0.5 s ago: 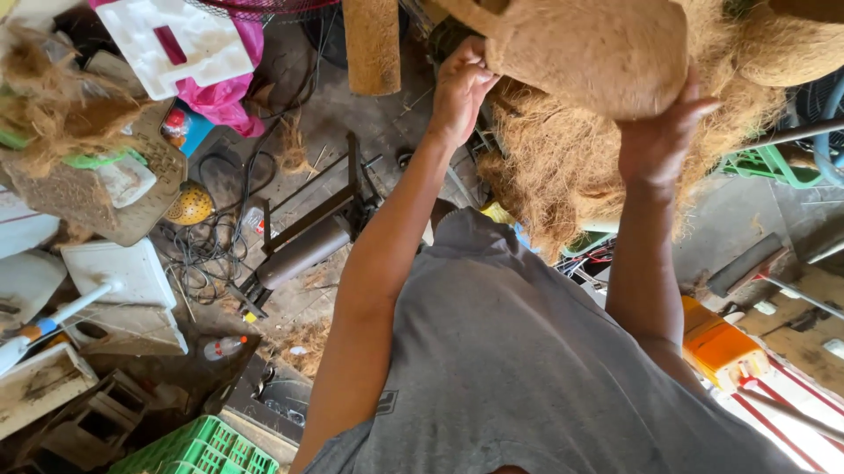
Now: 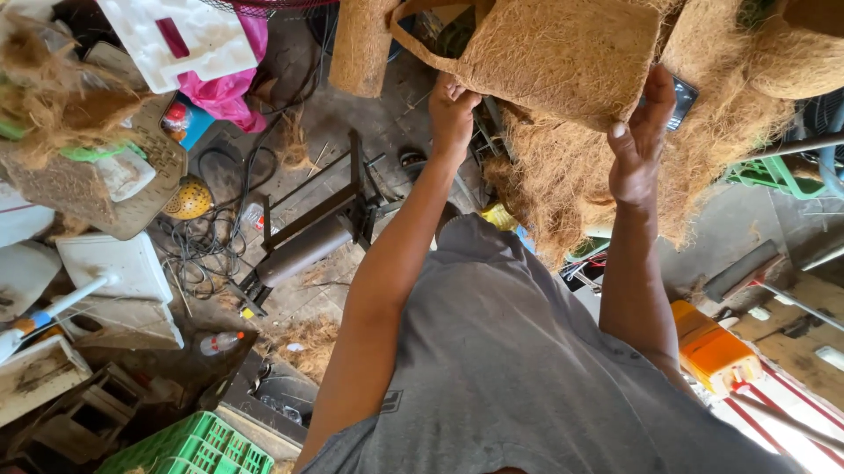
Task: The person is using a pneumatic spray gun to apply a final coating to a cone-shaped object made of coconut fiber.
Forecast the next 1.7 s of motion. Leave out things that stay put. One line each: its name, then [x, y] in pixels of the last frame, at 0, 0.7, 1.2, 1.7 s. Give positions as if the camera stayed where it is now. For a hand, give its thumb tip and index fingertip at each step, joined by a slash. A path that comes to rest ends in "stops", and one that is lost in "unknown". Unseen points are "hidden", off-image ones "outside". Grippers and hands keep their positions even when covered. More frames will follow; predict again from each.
left hand: [476, 96]/[472, 73] [466, 95]/[458, 73] [469, 79]/[486, 94] [473, 89]/[471, 71]
right hand: [617, 124]/[662, 67] [665, 98]/[671, 45] [685, 64]/[625, 24] [675, 66]/[625, 23]

